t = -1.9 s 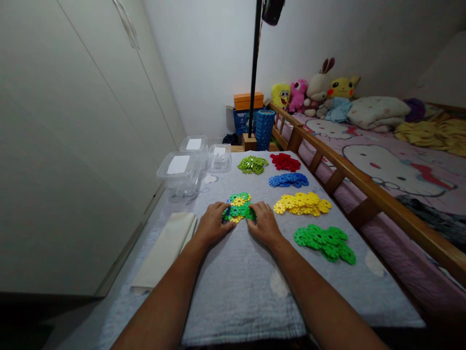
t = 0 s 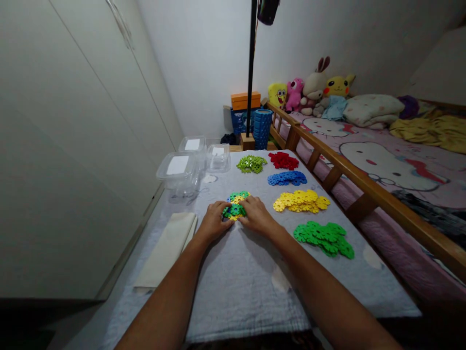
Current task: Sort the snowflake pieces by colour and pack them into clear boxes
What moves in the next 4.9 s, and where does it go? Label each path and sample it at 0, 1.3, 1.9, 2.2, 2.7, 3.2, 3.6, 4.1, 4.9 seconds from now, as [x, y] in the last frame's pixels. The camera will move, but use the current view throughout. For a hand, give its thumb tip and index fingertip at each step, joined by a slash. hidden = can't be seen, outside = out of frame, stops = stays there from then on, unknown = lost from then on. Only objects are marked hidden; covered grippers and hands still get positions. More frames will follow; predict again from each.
green snowflake piece: [237, 210] [325, 234] hidden hidden hidden hidden hidden hidden hidden
green snowflake piece: hidden [244, 210] [244, 210] [244, 209] [247, 210] [323, 228] [337, 236] hidden hidden
right hand: [239, 218]/[238, 208] [322, 241]/[312, 227] [283, 235]/[276, 221] [246, 215]/[243, 205] [248, 215]/[244, 204] [317, 232]/[307, 221] [334, 240]/[324, 229] [286, 231]/[279, 221] [243, 216]/[241, 214]

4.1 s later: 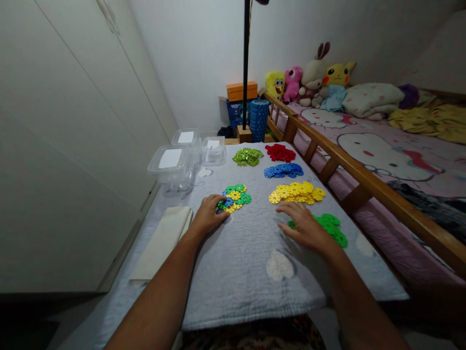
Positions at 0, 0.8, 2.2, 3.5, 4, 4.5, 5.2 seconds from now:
green snowflake piece: hidden hidden [245, 205] [323, 224] hidden hidden hidden
right hand: [281, 223]/[274, 212] [238, 209]/[237, 206] [256, 200]/[255, 193] [321, 230]/[310, 217] [304, 223]/[296, 210] [247, 206]/[244, 198] [250, 210]/[244, 200]

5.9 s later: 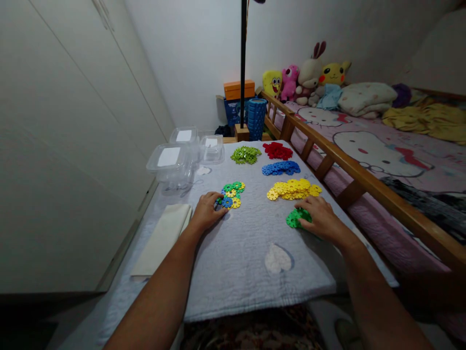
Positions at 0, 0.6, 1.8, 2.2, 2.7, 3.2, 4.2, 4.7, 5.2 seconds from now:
blue snowflake piece: [227, 202] [227, 202] [227, 202] [232, 200] [275, 167] [275, 166] hidden hidden hidden
green snowflake piece: hidden hidden hidden hidden [237, 185] [237, 185] [239, 187] [258, 186] [330, 211]
right hand: [300, 218]/[293, 209] [301, 225]/[293, 217] [228, 209]/[229, 199] [234, 205]/[232, 195] [272, 172]/[271, 167] [271, 166]/[271, 161] [240, 190]/[236, 181] [258, 191]/[256, 183] [327, 214]/[323, 207]

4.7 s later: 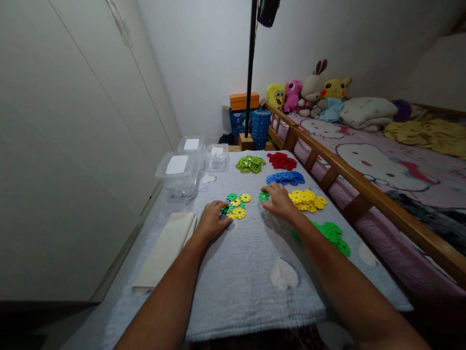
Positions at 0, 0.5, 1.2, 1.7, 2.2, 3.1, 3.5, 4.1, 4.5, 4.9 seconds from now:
green snowflake piece: [264, 196] [337, 225] [336, 232] hidden hidden hidden hidden hidden hidden hidden
yellow snowflake piece: [245, 197] [245, 197] [245, 197] [245, 197] [245, 197] [290, 197] [283, 197] hidden hidden hidden
green snowflake piece: hidden hidden hidden hidden hidden [245, 198] [245, 198] [243, 203] [248, 207] [262, 209]
right hand: [264, 201]/[261, 192] [334, 227]/[330, 219] [340, 235]/[333, 226] [316, 215]/[309, 210] [249, 202]/[243, 195] [292, 199]/[288, 193] [280, 198]/[277, 190] [247, 207]/[242, 200] [248, 212]/[247, 204] [262, 213]/[259, 205]

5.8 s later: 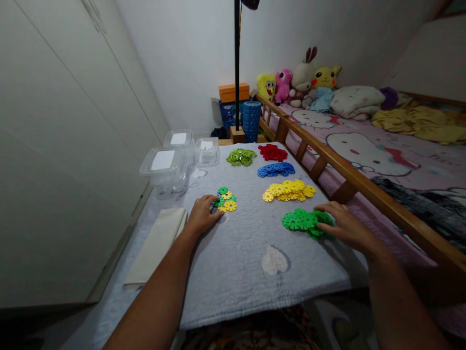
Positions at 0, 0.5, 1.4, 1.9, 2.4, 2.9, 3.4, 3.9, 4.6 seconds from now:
yellow snowflake piece: [231, 205] [231, 205] [236, 208] [298, 187] [310, 190] [308, 192] hidden hidden hidden
green snowflake piece: [223, 191] [223, 191] [223, 191] [223, 191] [223, 191] [223, 191] [223, 191] [223, 191] [233, 192]
right hand: [317, 222]/[311, 211] [242, 215]/[237, 206] [235, 212]/[234, 203] [295, 189]/[293, 183] [315, 188]/[309, 184] [311, 193]/[305, 191] [296, 184]/[288, 178] [225, 197]/[219, 190] [231, 196]/[228, 190]

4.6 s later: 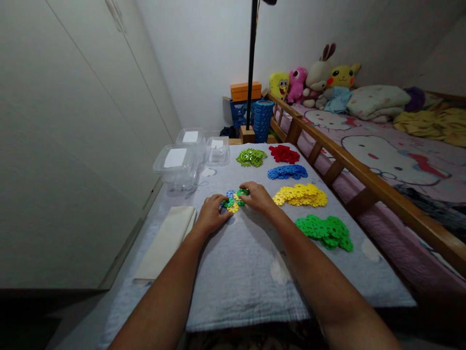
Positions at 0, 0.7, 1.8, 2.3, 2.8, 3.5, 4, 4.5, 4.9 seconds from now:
green snowflake piece: [243, 193] [310, 226] hidden hidden hidden hidden hidden hidden hidden
yellow snowflake piece: [237, 196] [237, 196] [237, 196] [240, 202] [254, 192] [298, 190] hidden hidden hidden
right hand: [241, 197]/[237, 190] [309, 231]/[299, 220] [244, 208]/[237, 199] [239, 205]/[236, 201] [254, 196]/[250, 191] [299, 194]/[295, 187] [256, 199]/[251, 193] [243, 209]/[239, 197] [243, 208]/[240, 198]

